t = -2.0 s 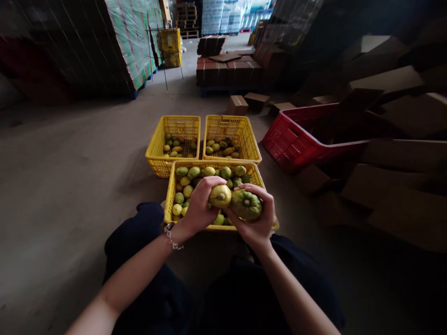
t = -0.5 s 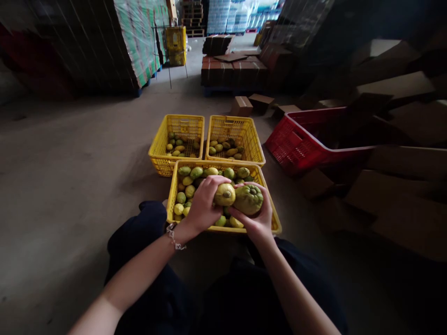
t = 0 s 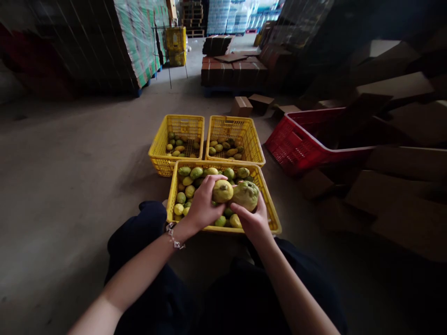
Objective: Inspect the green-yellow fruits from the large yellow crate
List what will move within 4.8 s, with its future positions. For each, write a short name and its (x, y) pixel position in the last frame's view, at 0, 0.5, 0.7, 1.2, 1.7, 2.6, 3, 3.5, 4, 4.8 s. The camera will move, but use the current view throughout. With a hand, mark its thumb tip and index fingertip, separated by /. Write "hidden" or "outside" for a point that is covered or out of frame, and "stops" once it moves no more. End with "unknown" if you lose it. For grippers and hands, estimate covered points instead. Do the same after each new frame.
yellow lemon-like fruit: (223, 191) (225, 195) (227, 200) (228, 198) (208, 196) (204, 197) (206, 195) stops
large bumpy green fruit: (245, 195) (248, 199) (252, 205) (254, 201) (244, 202) (238, 206) (236, 205) (241, 207) (240, 209) (235, 208)
left hand: (224, 201)/(227, 181) (224, 200)/(231, 185) (224, 201)/(236, 189) (240, 213)/(230, 186) (206, 184)/(214, 188) (199, 187)/(205, 182) (198, 187)/(205, 181) (199, 185)/(205, 182) (199, 186)/(206, 183) (204, 187)/(210, 182)
right hand: (229, 202)/(242, 185) (228, 206)/(245, 186) (229, 210)/(251, 191) (252, 198)/(252, 187) (250, 187)/(238, 191) (240, 196)/(237, 192) (238, 197)/(237, 193) (246, 199)/(242, 194) (245, 200)/(244, 198) (239, 201)/(236, 198)

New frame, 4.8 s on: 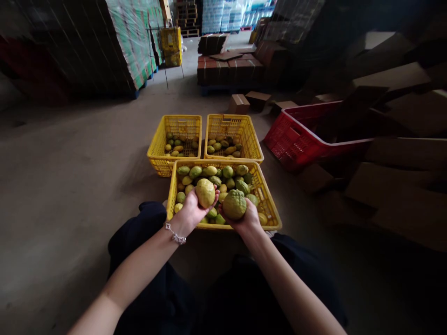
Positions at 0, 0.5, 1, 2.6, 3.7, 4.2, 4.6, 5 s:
yellow lemon-like fruit: (205, 193) (205, 195) (204, 191) hidden (201, 176) (208, 184) (204, 179) (204, 187)
large bumpy green fruit: (234, 205) (232, 206) (235, 202) (235, 205) (233, 191) (241, 194) (244, 192) (238, 195)
right hand: (238, 198)/(234, 195) (236, 198)/(231, 195) (239, 199)/(234, 194) (240, 194)/(236, 193) (222, 200)/(233, 184) (224, 202)/(245, 184) (230, 200)/(249, 181) (240, 188)/(230, 188)

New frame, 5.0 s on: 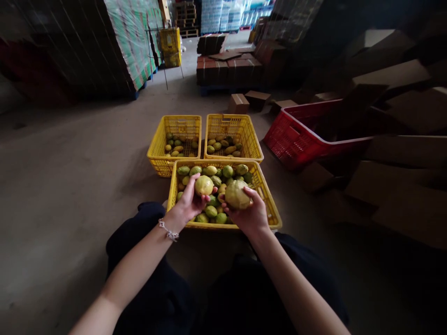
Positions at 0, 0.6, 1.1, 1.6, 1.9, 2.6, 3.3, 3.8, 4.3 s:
yellow lemon-like fruit: (204, 186) (205, 188) (204, 193) (206, 194) (206, 196) (202, 268) (177, 214) (177, 210) hidden
large bumpy green fruit: (237, 195) (235, 197) (246, 197) (238, 200) (237, 201) (264, 193) (236, 201) (221, 208) (238, 218)
left hand: (201, 174)/(213, 180) (202, 175)/(217, 181) (201, 179)/(210, 177) (203, 179)/(204, 179) (204, 179)/(205, 179) (216, 261)/(215, 261) (189, 209)/(187, 207) (187, 211)/(185, 208) (186, 212)/(185, 209)
right hand: (239, 188)/(229, 188) (237, 186)/(226, 188) (251, 186)/(238, 185) (244, 187)/(235, 183) (242, 187)/(235, 183) (276, 184)/(269, 176) (237, 189)/(234, 187) (217, 194)/(220, 196) unknown

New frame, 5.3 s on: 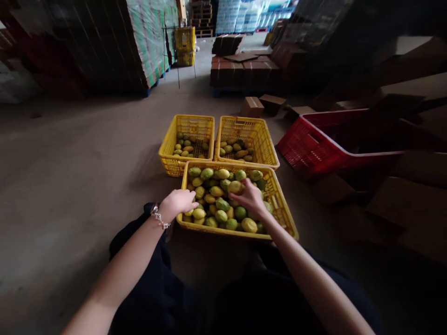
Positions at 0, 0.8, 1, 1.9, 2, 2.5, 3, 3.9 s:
large green-yellow fruit: (235, 187) (305, 201) (316, 201) (260, 210) (255, 215) (257, 222) (257, 224) (241, 206)
small smooth yellow fruit: hidden hidden hidden (210, 195) (212, 197) (229, 216) (228, 218) (219, 203)
right hand: (231, 194)/(236, 184) (294, 198)/(281, 187) (296, 199)/(285, 190) (261, 199)/(248, 198) (263, 197)/(247, 200) (260, 205)/(246, 207) (259, 207)/(242, 211) (242, 196)/(234, 198)

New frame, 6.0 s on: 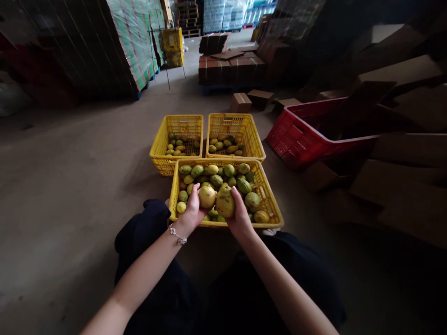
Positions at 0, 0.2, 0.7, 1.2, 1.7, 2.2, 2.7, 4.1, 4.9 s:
small smooth yellow fruit: (207, 196) (208, 194) (206, 194) (203, 192) (200, 192) (200, 192) (197, 192) (202, 196) (202, 195)
left hand: (200, 182)/(208, 184) (206, 179)/(208, 181) (204, 180)/(204, 183) (199, 179)/(202, 183) (194, 178)/(195, 182) (194, 180)/(197, 184) (188, 181)/(193, 183) (197, 183)/(202, 184) (197, 184)/(203, 186)
right hand: (230, 186)/(226, 188) (234, 185)/(227, 188) (233, 189)/(230, 191) (230, 195)/(226, 191) (235, 192)/(227, 193) (234, 195)/(230, 193) stops

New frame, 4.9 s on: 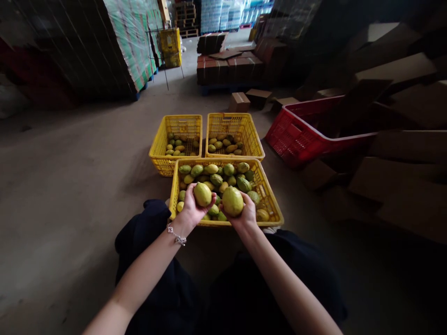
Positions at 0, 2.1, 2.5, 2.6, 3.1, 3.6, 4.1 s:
small smooth yellow fruit: (203, 195) (206, 195) (210, 192) (210, 191) (203, 185) (202, 187) (210, 191)
left hand: (197, 183)/(203, 186) (202, 187)/(211, 186) (205, 182)/(212, 183) (207, 182)/(213, 182) (199, 178)/(204, 175) (196, 180)/(210, 182) (205, 183)/(218, 188)
right hand: (238, 193)/(234, 192) (235, 195)/(230, 194) (235, 193)/(230, 190) (236, 192)/(230, 190) (238, 188)/(231, 184) (236, 186)/(224, 190) (232, 189)/(219, 194)

